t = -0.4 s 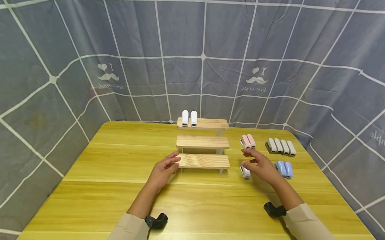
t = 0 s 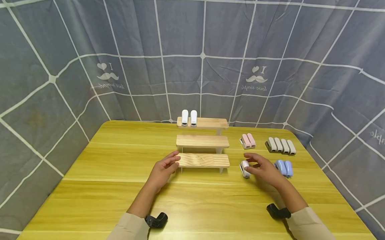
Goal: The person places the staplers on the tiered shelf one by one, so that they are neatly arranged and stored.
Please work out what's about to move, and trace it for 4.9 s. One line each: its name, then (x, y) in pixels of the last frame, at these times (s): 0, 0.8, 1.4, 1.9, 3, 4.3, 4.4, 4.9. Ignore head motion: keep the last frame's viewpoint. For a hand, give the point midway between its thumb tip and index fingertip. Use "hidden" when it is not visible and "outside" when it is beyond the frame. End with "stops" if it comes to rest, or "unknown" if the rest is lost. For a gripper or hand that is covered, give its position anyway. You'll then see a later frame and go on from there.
white mini stapler: (245, 169) (245, 169) (245, 169) (245, 169) (245, 169) (245, 166) (245, 165) (246, 159)

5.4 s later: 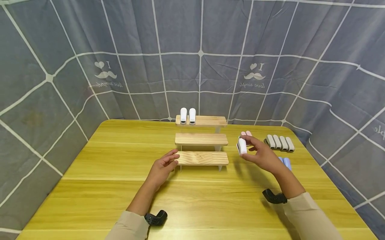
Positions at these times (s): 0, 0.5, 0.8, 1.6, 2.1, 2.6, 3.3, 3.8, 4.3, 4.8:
white mini stapler: (242, 147) (234, 139) (228, 134) (215, 125) (209, 121) (206, 119) (203, 117) stops
right hand: (239, 145) (231, 139) (225, 134) (212, 125) (205, 121) (202, 117) (199, 115) stops

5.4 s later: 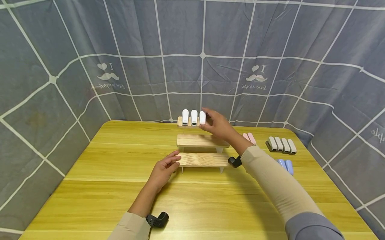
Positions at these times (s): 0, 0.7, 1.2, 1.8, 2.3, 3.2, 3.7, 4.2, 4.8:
right hand: (199, 117) (208, 118) (226, 124) (249, 137) (261, 148) (283, 157) (286, 163) (285, 167) (287, 170)

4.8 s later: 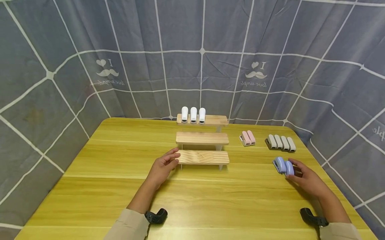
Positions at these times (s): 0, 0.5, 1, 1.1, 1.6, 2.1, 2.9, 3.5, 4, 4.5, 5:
blue mini stapler: (289, 169) (290, 170) (291, 169) (291, 168) (292, 166) (292, 164) (282, 161) (271, 152) (262, 141) (254, 135) (244, 131)
right hand: (286, 168) (287, 169) (289, 168) (289, 168) (290, 165) (290, 162) (280, 161) (267, 150) (258, 140) (250, 134) (241, 130)

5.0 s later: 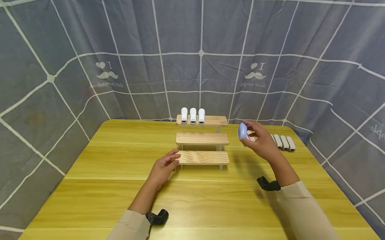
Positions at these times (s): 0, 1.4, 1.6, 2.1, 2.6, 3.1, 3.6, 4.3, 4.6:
blue mini stapler: (243, 131) (216, 120) (215, 120) (213, 117) stops
right hand: (240, 130) (213, 120) (211, 118) (210, 115) (208, 115) (207, 116) (207, 116) (210, 117) (215, 118)

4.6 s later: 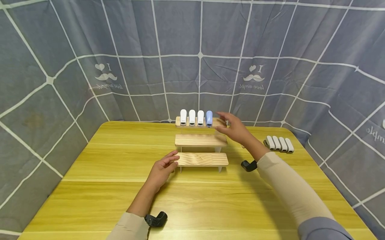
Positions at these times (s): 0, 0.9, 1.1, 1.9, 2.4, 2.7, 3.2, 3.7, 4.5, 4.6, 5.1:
right hand: (214, 120) (244, 127) (249, 133) (267, 155) (273, 159) (275, 160) (275, 163) (275, 166) stops

